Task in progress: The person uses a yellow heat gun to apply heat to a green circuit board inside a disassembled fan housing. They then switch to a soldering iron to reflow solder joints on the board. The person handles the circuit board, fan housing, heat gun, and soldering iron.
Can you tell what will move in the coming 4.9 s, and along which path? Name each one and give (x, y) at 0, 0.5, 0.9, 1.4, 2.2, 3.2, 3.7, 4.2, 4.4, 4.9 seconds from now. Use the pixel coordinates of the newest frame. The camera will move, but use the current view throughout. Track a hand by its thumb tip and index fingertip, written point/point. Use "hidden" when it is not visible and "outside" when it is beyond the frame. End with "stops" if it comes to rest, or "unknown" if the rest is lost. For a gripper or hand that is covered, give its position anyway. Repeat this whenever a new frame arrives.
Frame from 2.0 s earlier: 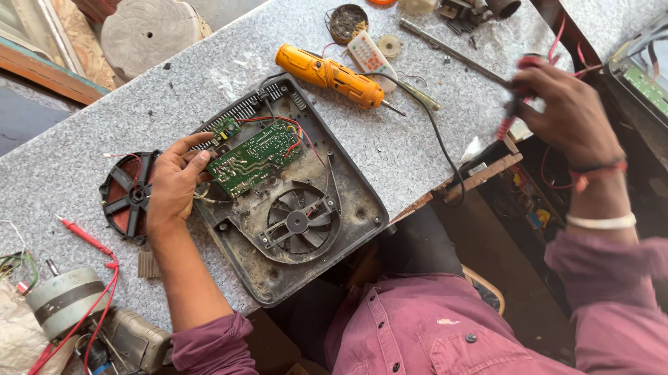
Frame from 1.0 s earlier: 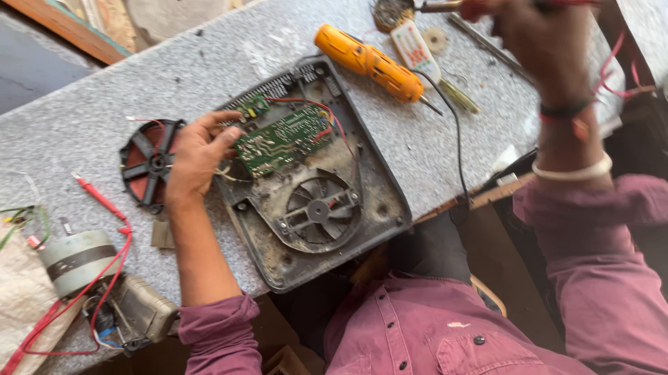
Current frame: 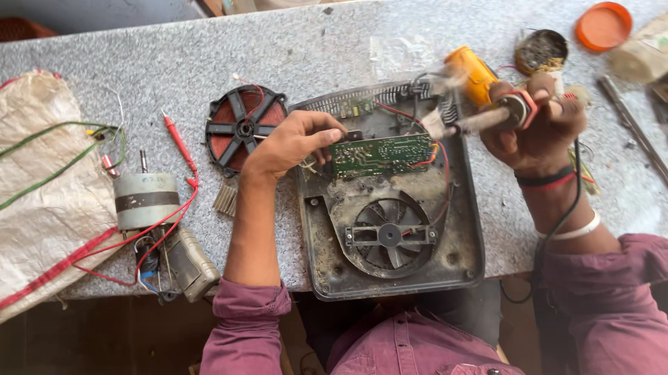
red and black soldering iron: (514, 110) (497, 141) (506, 144) (449, 145) (434, 157) (422, 163) stops
green circuit board: (382, 155) (387, 157) (387, 157) (387, 155) (392, 152) (390, 145) stops
left hand: (340, 135)/(345, 137) (343, 137)/(348, 139) (344, 135)/(349, 136) (346, 128)/(347, 135) (345, 125)/(346, 132) (340, 121)/(337, 129) stops
right hand: (562, 104)/(544, 104) (540, 130)/(524, 134) (545, 137)/(518, 128) (467, 157)/(467, 142) (447, 173)/(440, 153) (436, 172)/(430, 162) (431, 173)/(429, 161) (430, 173)/(429, 161) (434, 175)/(429, 161) (436, 173)/(431, 163)

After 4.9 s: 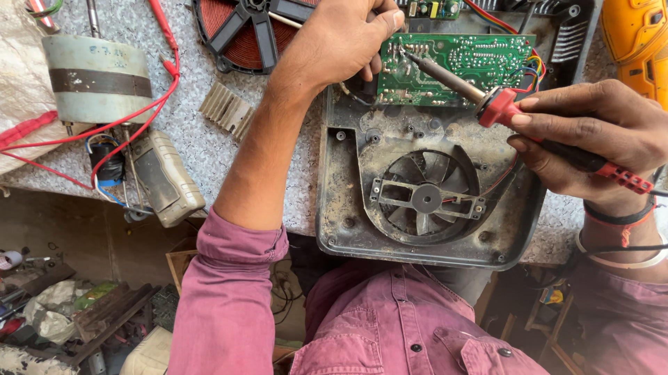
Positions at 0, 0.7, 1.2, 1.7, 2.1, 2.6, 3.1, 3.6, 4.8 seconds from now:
red and black soldering iron: (505, 109) (500, 111) (511, 99) (524, 78) (511, 102) (523, 76) (526, 72) (512, 97) (506, 106)
right hand: (514, 128)/(519, 113) (513, 131)/(516, 114) (521, 124)/(532, 99) (539, 102)/(549, 79) (525, 126)/(536, 101) (536, 102)/(549, 75) (545, 96)/(554, 71) (520, 125)/(533, 99) (527, 131)/(532, 112)

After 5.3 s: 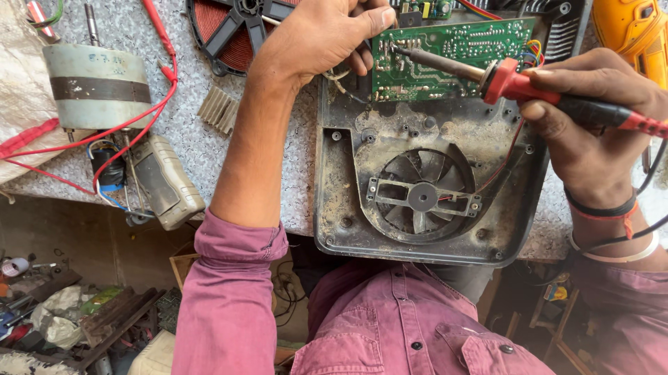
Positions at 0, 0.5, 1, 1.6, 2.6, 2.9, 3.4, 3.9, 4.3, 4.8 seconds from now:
red and black soldering iron: (509, 83) (527, 92) (499, 102) (491, 109) (486, 106) (486, 104) (493, 95) (480, 108) (492, 94) (493, 99)
right hand: (533, 104)/(547, 83) (544, 116)/(565, 91) (514, 123)/(522, 100) (505, 128)/(509, 115) (497, 128)/(502, 112) (495, 128)/(500, 109) (500, 120)/(513, 97) (498, 131)/(502, 111) (502, 118)/(517, 96) (500, 123)/(515, 102)

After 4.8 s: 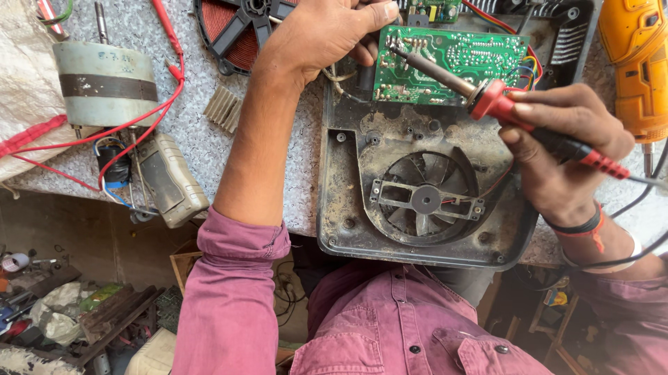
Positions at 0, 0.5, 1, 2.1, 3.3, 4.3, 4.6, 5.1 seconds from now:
red and black soldering iron: (497, 103) (465, 128) (470, 124) (466, 127) (462, 120) (544, 70) (547, 71) (555, 60)
green circuit board: (451, 66) (450, 64) (452, 62) (453, 62) (453, 51) (458, 70) stops
left hand: (391, 8)/(390, 19) (388, 7)/(390, 17) (391, 3)/(390, 15) (388, 6)/(394, 13) (385, 0)/(388, 14) (397, 22)/(416, 13) (404, 18)/(409, 18) (407, 17)/(410, 23)
right hand: (504, 128)/(519, 107) (475, 152)/(462, 152) (481, 152)/(469, 151) (485, 156)/(461, 155) (470, 150)/(460, 146) (590, 83)/(578, 77) (591, 83)/(577, 77) (604, 82)/(584, 73)

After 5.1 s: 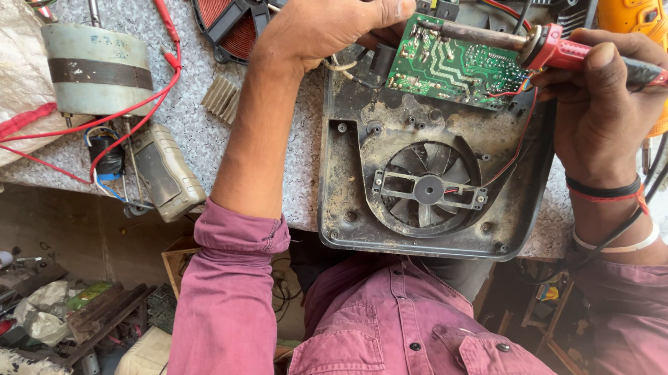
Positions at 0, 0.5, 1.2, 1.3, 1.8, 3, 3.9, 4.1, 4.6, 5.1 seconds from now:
red and black soldering iron: (553, 50) (550, 47) (548, 56) (530, 69) (550, 48) (516, 81) (545, 55) (545, 57) (539, 56) (597, 33)
green circuit board: (459, 61) (459, 62) (458, 63) (458, 62) (459, 64) (454, 71) (451, 75) (452, 72) (452, 65) (458, 56)
left hand: (407, 4)/(410, 11) (407, 4)/(409, 8) (408, 7)/(411, 8) (406, 4)/(408, 8) (408, 6)/(412, 2) (405, 3)/(406, 24) (410, 7)/(416, 14) (404, 4)/(409, 15) (379, 67)/(410, 4) (387, 76)/outside
right hand: (602, 71)/(581, 63) (600, 59)/(574, 62) (588, 56)/(568, 66) (591, 56)/(570, 67) (599, 53)/(579, 60) (565, 68)/(544, 74) (594, 61)/(579, 60) (590, 63)/(575, 57) (584, 62)/(569, 54) (657, 35)/(612, 40)

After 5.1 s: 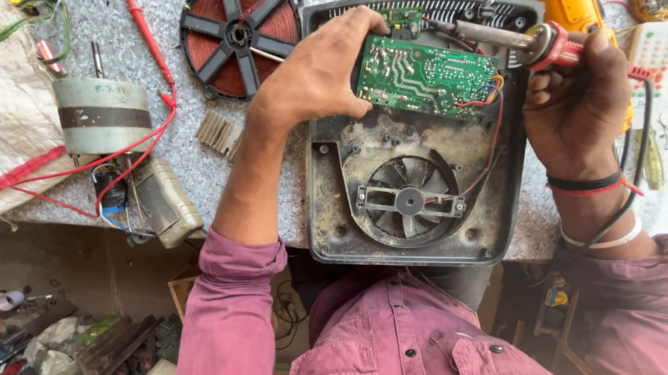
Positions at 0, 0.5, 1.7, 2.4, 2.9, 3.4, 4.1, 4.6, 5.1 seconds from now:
red and black soldering iron: (553, 48) (623, 26) outside outside outside outside outside outside outside
green circuit board: (428, 78) (426, 71) (424, 67) (417, 67) (448, 87) stops
grey speckled table cover sheet: (534, 214) (534, 214) (534, 214) (534, 214) (534, 214) (590, 182) (607, 179) (624, 188) (621, 186)
left hand: (366, 101)/(378, 28) (372, 94)/(390, 9) (370, 94)/(385, 16) (362, 92)/(378, 10) (431, 27)/outside outside outside outside outside
right hand: (606, 46)/(568, 53) outside/(645, 40) outside outside outside outside outside outside outside

